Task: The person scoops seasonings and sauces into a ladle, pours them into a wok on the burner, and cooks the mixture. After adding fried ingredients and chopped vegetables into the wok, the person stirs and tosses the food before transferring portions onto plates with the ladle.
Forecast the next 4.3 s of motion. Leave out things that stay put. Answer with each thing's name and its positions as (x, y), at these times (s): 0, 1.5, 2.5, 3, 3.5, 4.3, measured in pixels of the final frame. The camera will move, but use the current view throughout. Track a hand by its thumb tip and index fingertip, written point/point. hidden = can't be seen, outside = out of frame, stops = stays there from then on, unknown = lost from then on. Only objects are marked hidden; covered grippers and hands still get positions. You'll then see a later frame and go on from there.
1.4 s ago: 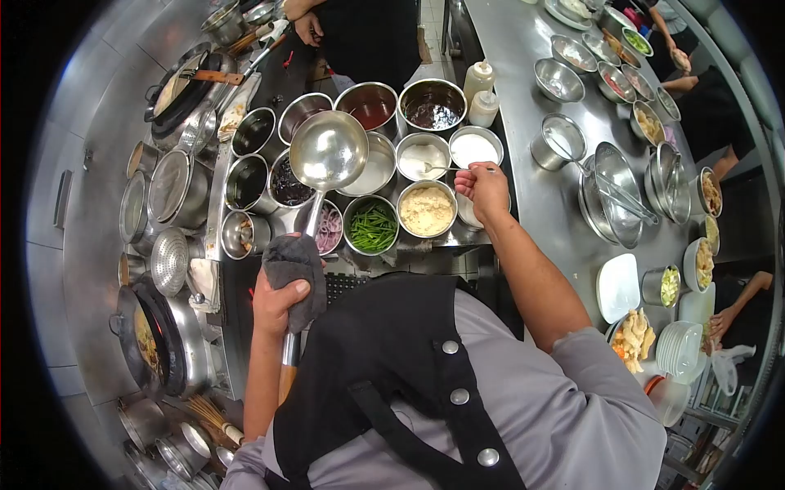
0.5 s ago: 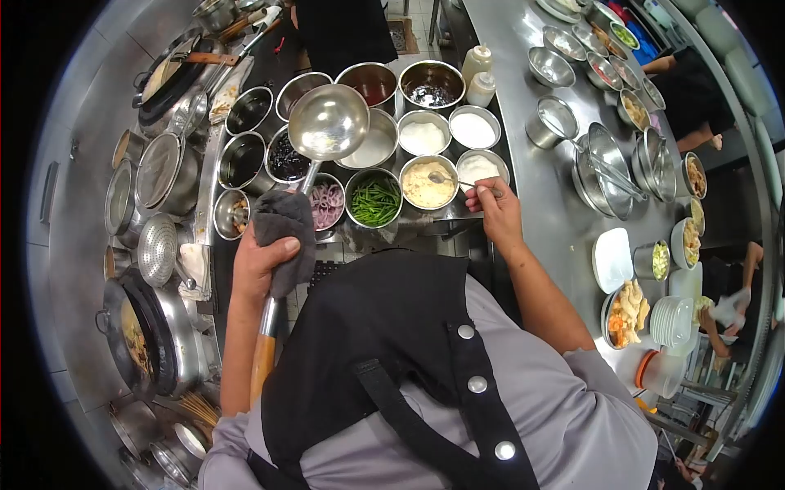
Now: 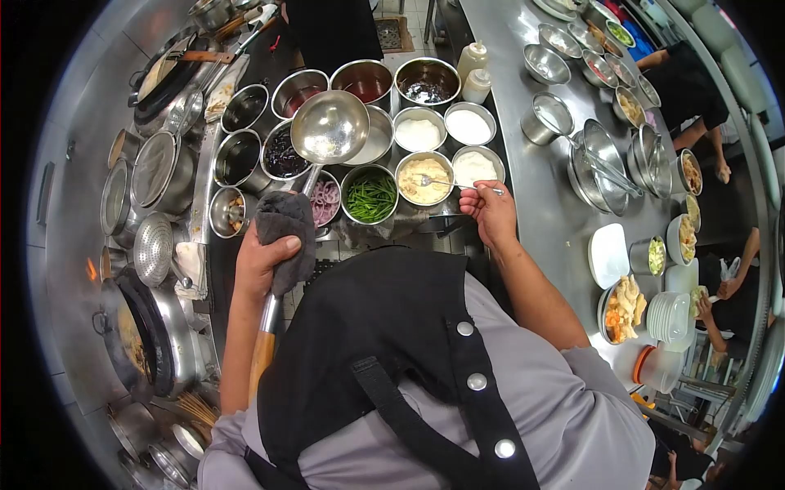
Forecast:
steel ladle with wooden handle: (330, 127) (359, 111) (377, 125) (352, 109) (362, 122) (295, 90)
dark gray cloth: (287, 233) (301, 214) (331, 224) (301, 214) (319, 222) (261, 213)
small metal spoon: (439, 183) (487, 179) (484, 148) (483, 179) (476, 160) (437, 116)
left hand: (295, 240)/(293, 195) (309, 219)/(309, 180) (347, 237)/(344, 189) (313, 222)/(310, 178) (337, 233)/(332, 183) (272, 218)/(260, 172)
right hand: (481, 182)/(477, 179) (527, 188)/(525, 187) (517, 138)/(511, 136) (514, 183)/(509, 182) (525, 172)/(522, 169) (455, 121)/(453, 119)

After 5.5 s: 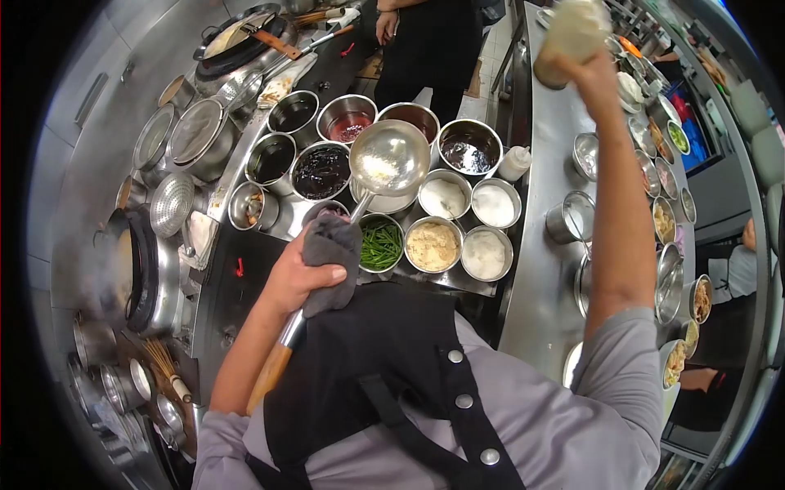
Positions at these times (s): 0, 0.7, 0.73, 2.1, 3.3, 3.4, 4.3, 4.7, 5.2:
steel ladle with wooden handle: (390, 158) (420, 171) (421, 171) (424, 131) (433, 170) (435, 170) (446, 173) (444, 125) (173, 212)
dark gray cloth: (331, 255) (349, 261) (349, 261) (324, 247) (357, 253) (357, 253) (360, 249) (320, 221) (216, 263)
yellowish squeeze bottle: (569, 40) (508, 138) (509, 138) (532, 125) (520, 134) stops
translucent white squeeze bottle: (514, 164) (514, 164) (514, 164) (514, 164) (504, 163) (506, 163) (511, 170) (543, 145) hidden
left hand: (342, 274)/(345, 226) (362, 280)/(369, 229) (362, 280)/(369, 229) (344, 253)/(350, 198) (372, 269)/(380, 223) unknown
right hand: (551, 55)/(562, 30) (498, 140)/(489, 130) (499, 139)/(490, 130) (523, 122)/(539, 111) (506, 158)/(499, 154) (507, 160)/(499, 155) (519, 171)/(509, 157) (529, 151)/(550, 133) (440, 188)/(453, 161)

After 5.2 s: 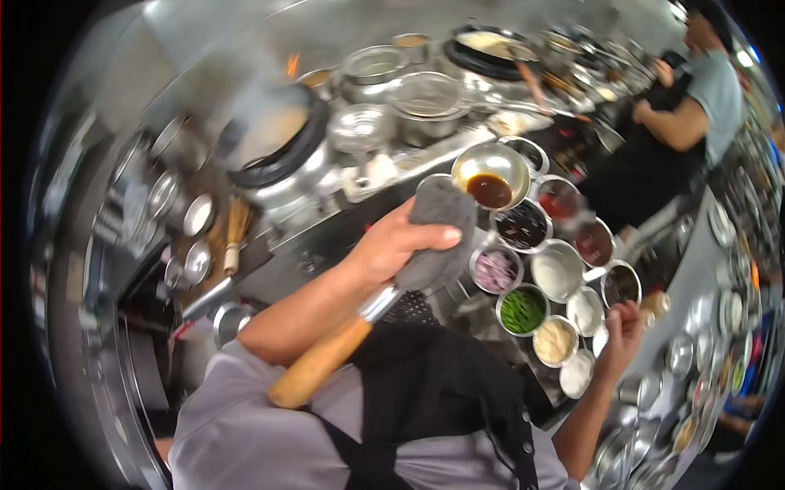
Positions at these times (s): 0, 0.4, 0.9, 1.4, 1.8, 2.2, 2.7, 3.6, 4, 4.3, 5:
steel ladle with wooden handle: (491, 176) (242, 104) (249, 102) (229, 117) (256, 100) (227, 123) (232, 116) (171, 211) (170, 217) (169, 215) (160, 210)
dark gray cloth: (439, 230) (283, 128) (192, 240) (198, 265) stops
left hand: (454, 230)/(463, 202) (279, 118)/(280, 110) (192, 232)/(180, 232) (235, 161)/(232, 153) (258, 144)/(256, 152) (257, 146)/(255, 153) (250, 153)/(248, 157) (192, 231)/(191, 231) stops
right hand: (611, 312)/(627, 299) (247, 192)/(260, 184) (278, 161)/(284, 138) (270, 149)/(275, 133) (299, 142)/(303, 127) (285, 149)/(287, 139) (278, 150)/(285, 135) (223, 224)/(218, 208) (214, 228)/(214, 215) (207, 222)/(208, 215) (195, 211)/(199, 211)

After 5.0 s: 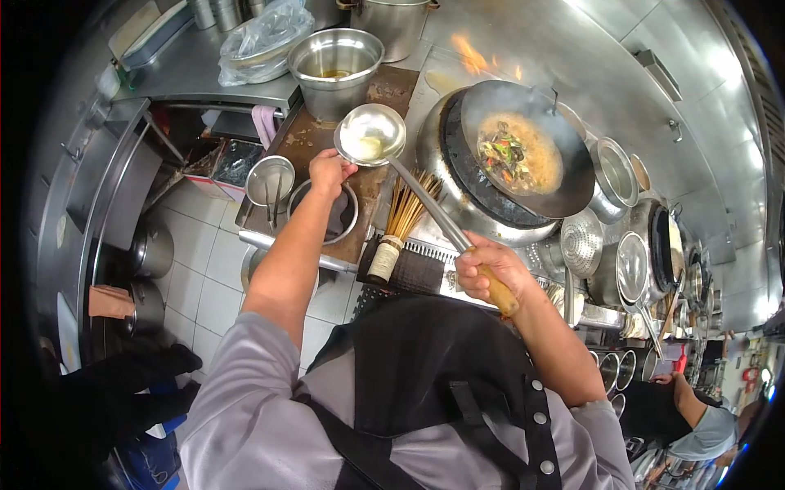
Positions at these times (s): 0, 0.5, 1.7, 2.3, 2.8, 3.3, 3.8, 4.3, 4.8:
steel ladle with wooden handle: (370, 135) (556, 142) (577, 149) (568, 163) (569, 159) (563, 144) (570, 145) (593, 135) (605, 157)
left hand: (344, 155)/(339, 145) (364, 196)/(363, 189) (468, 388)/(478, 377) (511, 265)/(505, 254) (555, 221)/(546, 219) (547, 223)/(550, 214) (481, 299)/(480, 294) (371, 343)/(373, 339) (366, 329)/(369, 323)
right hand: (466, 254)/(448, 230) (598, 254)/(585, 234) (575, 254)/(577, 230) (582, 283)/(579, 256) (589, 273)/(585, 250) (576, 248)/(575, 223) (570, 252)/(576, 231) (587, 242)/(592, 218) (596, 258)/(601, 236)

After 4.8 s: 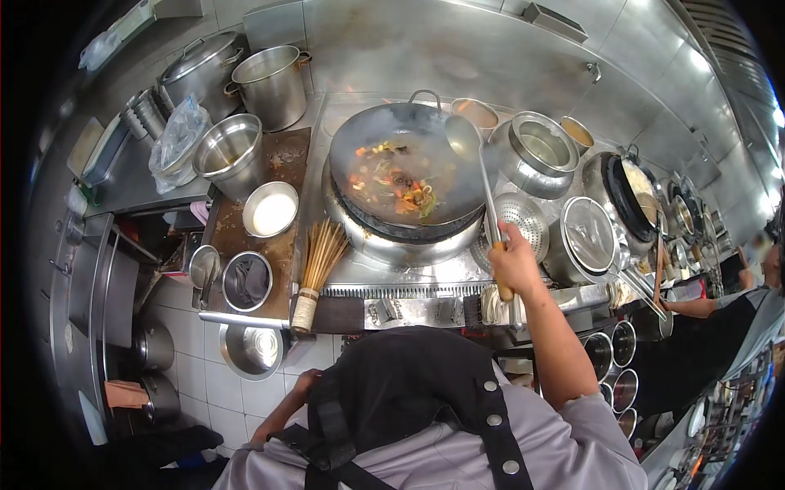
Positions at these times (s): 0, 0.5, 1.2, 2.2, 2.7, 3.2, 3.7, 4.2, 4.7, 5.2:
steel ladle with wooden handle: (462, 137) (433, 145) (454, 141) (238, 211) (292, 140) (423, 161) (439, 144) (455, 153) (439, 166) (412, 157)
left hand: (325, 375)/(327, 369) (321, 379)/(323, 370) (251, 239)/(248, 232) (258, 225)/(251, 219) (243, 238)/(240, 231) (357, 319)/(355, 307) (445, 347)/(440, 335) (475, 357)/(481, 330) (474, 354)/(478, 341) (411, 352)/(412, 343)
right hand: (492, 250)/(497, 222) (461, 263)/(471, 233) (491, 286)/(501, 255) (320, 300)/(318, 277) (425, 265)/(404, 247) (486, 260)/(486, 239) (487, 236)/(486, 219) (498, 261)/(499, 235) (498, 276)/(492, 253) (489, 262)/(484, 238)

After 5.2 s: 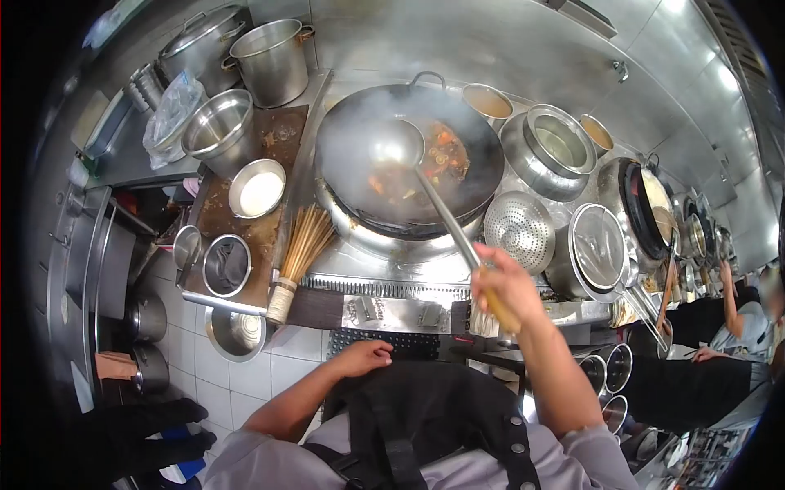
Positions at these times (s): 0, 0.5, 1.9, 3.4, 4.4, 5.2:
steel ladle with wooden handle: (397, 146) (414, 134) (388, 138) (413, 113) (456, 95) (464, 178)
left hand: (388, 358)/(391, 347) (399, 236)/(401, 220) (400, 228)/(389, 229) (401, 225)/(391, 227) (402, 226)/(391, 226) (449, 264)/(441, 250)
right hand: (476, 279)/(476, 247) (464, 266)/(473, 238) (428, 267)/(441, 240) (457, 256)/(465, 226) (495, 351)/(515, 303) (510, 443)/(529, 394)

